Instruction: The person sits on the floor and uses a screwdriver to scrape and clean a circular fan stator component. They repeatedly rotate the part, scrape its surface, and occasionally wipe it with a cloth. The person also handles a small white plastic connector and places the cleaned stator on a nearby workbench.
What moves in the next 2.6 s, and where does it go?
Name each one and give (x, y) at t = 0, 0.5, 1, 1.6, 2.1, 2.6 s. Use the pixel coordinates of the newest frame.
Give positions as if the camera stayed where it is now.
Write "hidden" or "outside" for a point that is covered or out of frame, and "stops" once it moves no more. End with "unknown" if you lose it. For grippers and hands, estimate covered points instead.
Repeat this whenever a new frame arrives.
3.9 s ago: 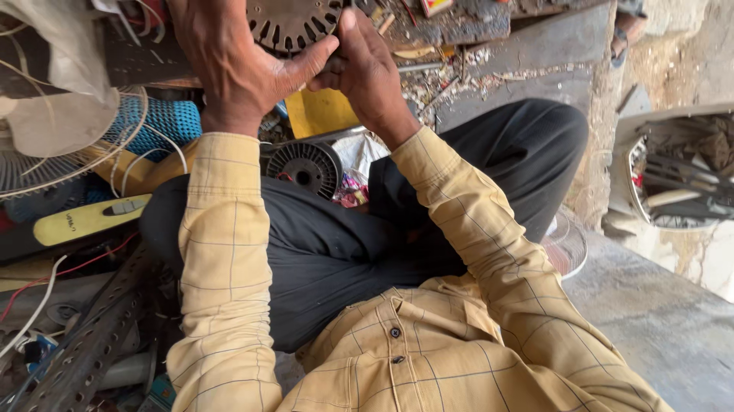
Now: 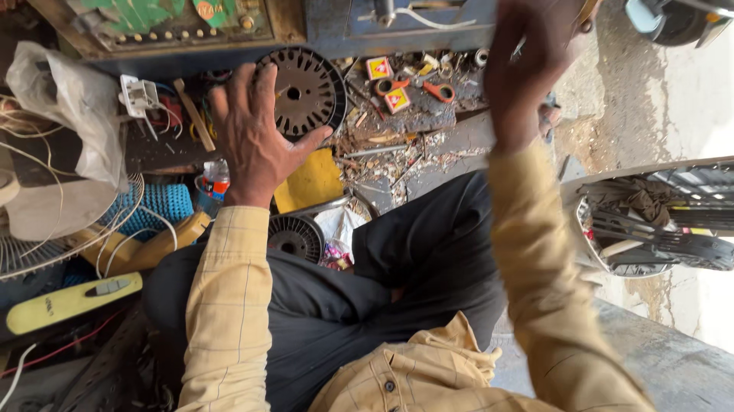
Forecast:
round slotted fan stator in black housing: (296, 93) (303, 95) (301, 90) (295, 90) (310, 79) (327, 67)
screwdriver with yellow-orange handle: (583, 16) hidden hidden (411, 95) hidden hidden

